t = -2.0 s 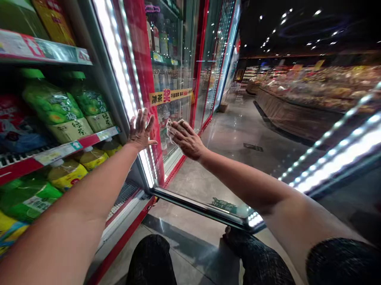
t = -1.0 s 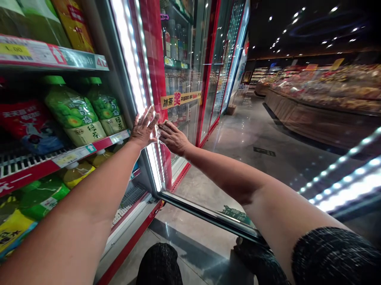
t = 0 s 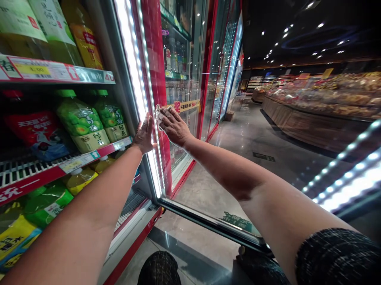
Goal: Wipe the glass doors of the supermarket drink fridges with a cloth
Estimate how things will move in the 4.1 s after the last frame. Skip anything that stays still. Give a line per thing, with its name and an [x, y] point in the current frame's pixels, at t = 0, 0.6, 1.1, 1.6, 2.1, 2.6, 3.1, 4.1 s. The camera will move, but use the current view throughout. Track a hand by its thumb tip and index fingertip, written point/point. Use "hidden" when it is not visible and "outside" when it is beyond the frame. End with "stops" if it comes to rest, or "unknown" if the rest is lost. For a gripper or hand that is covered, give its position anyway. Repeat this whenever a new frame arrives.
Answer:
beige cleaning cloth: [164, 117] [172, 119] [180, 123] [190, 129] [197, 130] [206, 136] [222, 144] [252, 154]
left hand: [158, 144]/[151, 116] [170, 140]/[156, 110] [175, 141]/[163, 105] [180, 141]/[172, 107] [186, 142]/[170, 110] [191, 143]/[169, 111] [192, 142]/[173, 111] [193, 142]/[171, 113]
right hand: [163, 127]/[152, 122] [171, 129]/[163, 124] [179, 133]/[170, 131] [190, 139]/[181, 134] [199, 141]/[187, 135] [206, 148]/[195, 141] [225, 154]/[212, 148] [253, 165]/[243, 157]

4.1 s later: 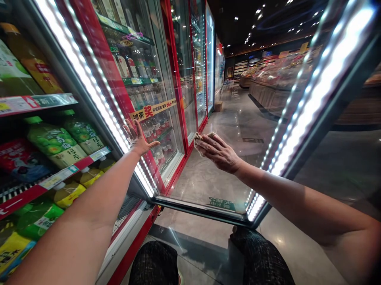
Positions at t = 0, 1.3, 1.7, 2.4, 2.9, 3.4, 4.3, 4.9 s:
beige cleaning cloth: [203, 143] [249, 133] [265, 133] [306, 124] [300, 116] [285, 113] [259, 115] [249, 113]
left hand: [161, 141]/[137, 120] [161, 141]/[137, 123] [161, 142]/[139, 124] [160, 141]/[140, 126] [160, 141]/[142, 128] [160, 140]/[144, 128] [160, 141]/[140, 126] [160, 143]/[138, 124]
right hand: [207, 152]/[194, 147] [246, 144]/[236, 135] [260, 148]/[253, 135] [287, 139]/[288, 127] [282, 130]/[286, 112] [271, 130]/[272, 110] [251, 132]/[241, 118] [243, 131]/[230, 119]

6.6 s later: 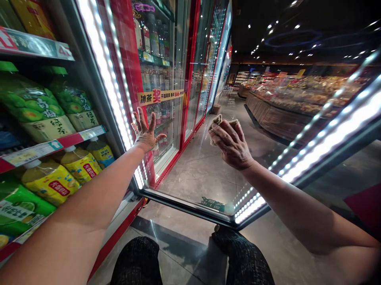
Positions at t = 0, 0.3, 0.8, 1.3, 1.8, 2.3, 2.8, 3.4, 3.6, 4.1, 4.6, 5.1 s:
beige cleaning cloth: [222, 129] [219, 118] [200, 115] [185, 113] [175, 112] [158, 108] [149, 107] [137, 109] [132, 95] [128, 89] [123, 85] [126, 77]
left hand: [166, 133]/[154, 110] [166, 134]/[153, 111] [164, 135]/[154, 116] [160, 137]/[153, 116] [154, 139]/[146, 116] [139, 127]/[131, 96] [132, 123]/[131, 100] [125, 120]/[119, 97] [124, 118]/[119, 96] [116, 119]/[118, 96] [117, 119]/[118, 96] [120, 112]/[119, 89]
right hand: [220, 142]/[207, 132] [214, 134]/[203, 121] [198, 130]/[186, 119] [184, 128]/[173, 118] [175, 126]/[161, 116] [158, 120]/[144, 111] [151, 118]/[138, 112] [137, 119]/[125, 115] [133, 108]/[118, 98] [126, 103]/[112, 94] [123, 99]/[108, 89] [127, 91]/[113, 85]

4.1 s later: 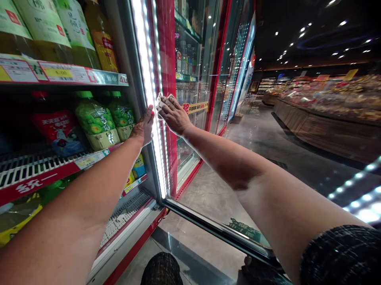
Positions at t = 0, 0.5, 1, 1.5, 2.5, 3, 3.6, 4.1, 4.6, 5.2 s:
beige cleaning cloth: [166, 105] [162, 102] [166, 95] [180, 106] [208, 111] [220, 119] [238, 120] [257, 125] [280, 129] [336, 109]
left hand: [152, 131]/[155, 111] [153, 131]/[155, 111] [156, 125]/[157, 105] [158, 130]/[155, 106] [160, 131]/[155, 106] [163, 134]/[159, 114] [168, 126]/[161, 103] [196, 111]/[173, 94] [202, 120]/[174, 96] [200, 128]/[175, 95]
right hand: [163, 117]/[152, 110] [161, 114]/[150, 106] [166, 107]/[154, 103] [182, 116]/[169, 111] [209, 121]/[194, 113] [222, 130]/[207, 121] [240, 132]/[226, 123] [260, 138]/[246, 128] [281, 144]/[272, 133] [328, 132]/[312, 115]

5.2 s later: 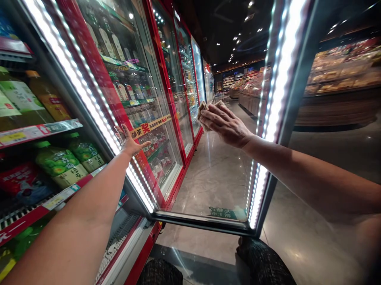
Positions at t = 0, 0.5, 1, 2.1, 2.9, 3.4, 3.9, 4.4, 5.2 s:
beige cleaning cloth: [208, 115] [222, 113] [240, 105] [271, 92] [264, 123] [249, 116] [230, 119] [216, 122] [190, 125]
left hand: [152, 143]/[125, 124] [151, 145]/[125, 123] [152, 144]/[125, 124] [154, 147]/[147, 125] [163, 151]/[147, 126] stops
right hand: [212, 127]/[198, 121] [225, 127]/[212, 120] [239, 121]/[229, 107] [266, 110]/[263, 90] [268, 134]/[259, 119] [247, 129]/[239, 114] [230, 131]/[218, 121] [219, 132]/[206, 125] [195, 134]/[181, 128]

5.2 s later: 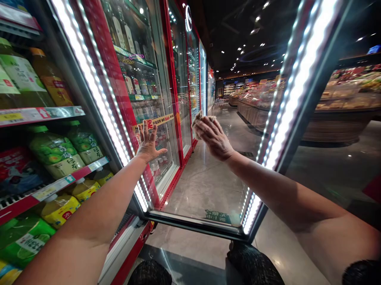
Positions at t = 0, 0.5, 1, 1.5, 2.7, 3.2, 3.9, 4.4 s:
beige cleaning cloth: [201, 126] [186, 131] [178, 135] [165, 134] [144, 124] [133, 126] [122, 131] [119, 133]
left hand: [166, 150]/[156, 121] [164, 149]/[155, 123] [162, 149]/[156, 125] [159, 150]/[152, 128] [136, 143]/[134, 122] [128, 138]/[121, 118] [123, 140]/[114, 118] [117, 142]/[111, 117]
right hand: [204, 135]/[191, 127] [191, 141]/[178, 133] [182, 142]/[170, 136] [169, 142]/[157, 136] [146, 133]/[133, 128] [135, 135]/[126, 133] [122, 137]/[116, 135] [119, 140]/[113, 136]

